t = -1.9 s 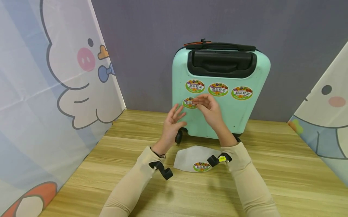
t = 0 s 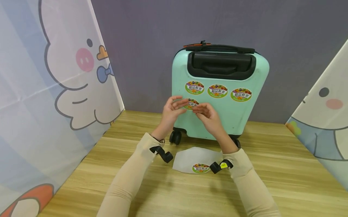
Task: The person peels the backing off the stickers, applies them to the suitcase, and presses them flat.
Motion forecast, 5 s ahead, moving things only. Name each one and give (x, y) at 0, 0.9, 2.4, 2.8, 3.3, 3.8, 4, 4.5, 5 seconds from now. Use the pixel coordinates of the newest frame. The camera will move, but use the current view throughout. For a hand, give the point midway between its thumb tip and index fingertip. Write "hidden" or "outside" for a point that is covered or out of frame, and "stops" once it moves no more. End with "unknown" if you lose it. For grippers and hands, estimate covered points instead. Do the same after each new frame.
white sticker backing sheet: (196, 160) (196, 160) (196, 160) (201, 160) (202, 159) (198, 152) stops
oval fruit sticker: (201, 168) (201, 168) (201, 168) (203, 166) (201, 162) (199, 155) stops
left hand: (184, 102) (187, 120) (195, 156) (198, 160) (196, 159) (196, 153) (196, 152) (198, 152) (197, 155)
right hand: (197, 110) (202, 119) (207, 139) (208, 144) (207, 149) (204, 153) (201, 154) stops

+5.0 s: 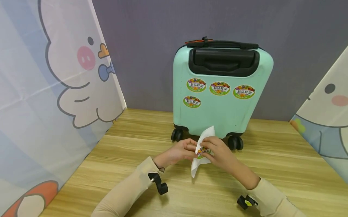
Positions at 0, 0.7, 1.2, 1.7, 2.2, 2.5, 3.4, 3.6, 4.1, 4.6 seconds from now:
white sticker backing sheet: (202, 151) (200, 151) (200, 154) (197, 159) (205, 150) (205, 151) (202, 156) (201, 157) stops
oval fruit sticker: (203, 153) (202, 152) (202, 154) (202, 156) (202, 153) (202, 154) (204, 157) (204, 158) (205, 159) (207, 160)
left hand: (199, 154) (197, 155) (198, 147) (197, 144) (195, 141) (196, 142) (195, 143) (195, 144) (193, 144) (192, 145)
right hand: (202, 153) (202, 151) (203, 156) (203, 155) (203, 152) (205, 151) (207, 154) (207, 154) (208, 156) (210, 156)

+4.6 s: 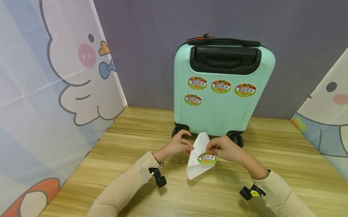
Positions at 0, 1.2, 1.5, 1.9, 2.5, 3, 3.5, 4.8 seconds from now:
white sticker backing sheet: (200, 157) (192, 160) stops
oval fruit sticker: (207, 159) (210, 151) (209, 149) (208, 145) (208, 144) (207, 144) (207, 141) (211, 124)
left hand: (192, 143) (187, 151) (189, 148) (196, 146) (200, 145) (199, 145) (199, 140) (202, 124)
right hand: (210, 155) (213, 147) (213, 144) (213, 142) (212, 141) (213, 140) (214, 134) (222, 117)

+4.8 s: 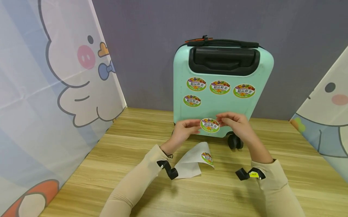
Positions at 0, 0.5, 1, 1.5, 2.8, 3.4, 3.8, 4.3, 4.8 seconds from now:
oval fruit sticker: (210, 125) (211, 120) (211, 115) (212, 111) (213, 106) stops
left hand: (201, 125) (202, 121) (202, 118) (203, 114) (205, 110) (204, 110) (203, 109) stops
right hand: (221, 118) (222, 113) (223, 108) (224, 105) (222, 106) (220, 107) (220, 108) (220, 110) (221, 111)

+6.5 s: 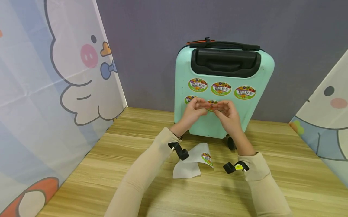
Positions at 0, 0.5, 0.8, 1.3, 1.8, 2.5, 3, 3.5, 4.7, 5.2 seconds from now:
white sticker backing sheet: (193, 160) (193, 160) (193, 160) (193, 160) (193, 160) (193, 160) (193, 160) (193, 161) (199, 167) (202, 165)
oval fruit sticker: (207, 158) (207, 158) (207, 158) (207, 158) (207, 158) (207, 158) (207, 158) (207, 158) (204, 152) (205, 149)
left hand: (208, 106) (206, 105) (205, 110) (204, 117) (204, 127) (204, 143) (203, 151) (202, 157) (199, 153) (200, 144)
right hand: (218, 107) (223, 106) (223, 110) (220, 118) (216, 125) (213, 139) (212, 147) (211, 155) (204, 153) (204, 150)

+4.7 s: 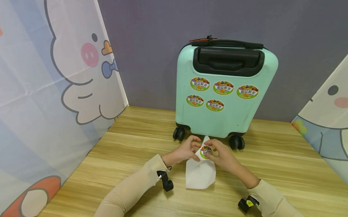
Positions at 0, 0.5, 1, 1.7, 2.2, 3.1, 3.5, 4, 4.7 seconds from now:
white sticker backing sheet: (201, 167) (204, 165) (204, 164) (206, 167) (206, 166) (206, 165) (207, 163) (206, 160) (204, 158)
left hand: (201, 153) (202, 143) (202, 145) (203, 145) (202, 142) (199, 142) (197, 141) (194, 140) (192, 142)
right hand: (206, 152) (206, 150) (207, 149) (208, 151) (208, 152) (208, 152) (209, 152) (210, 152) (214, 150)

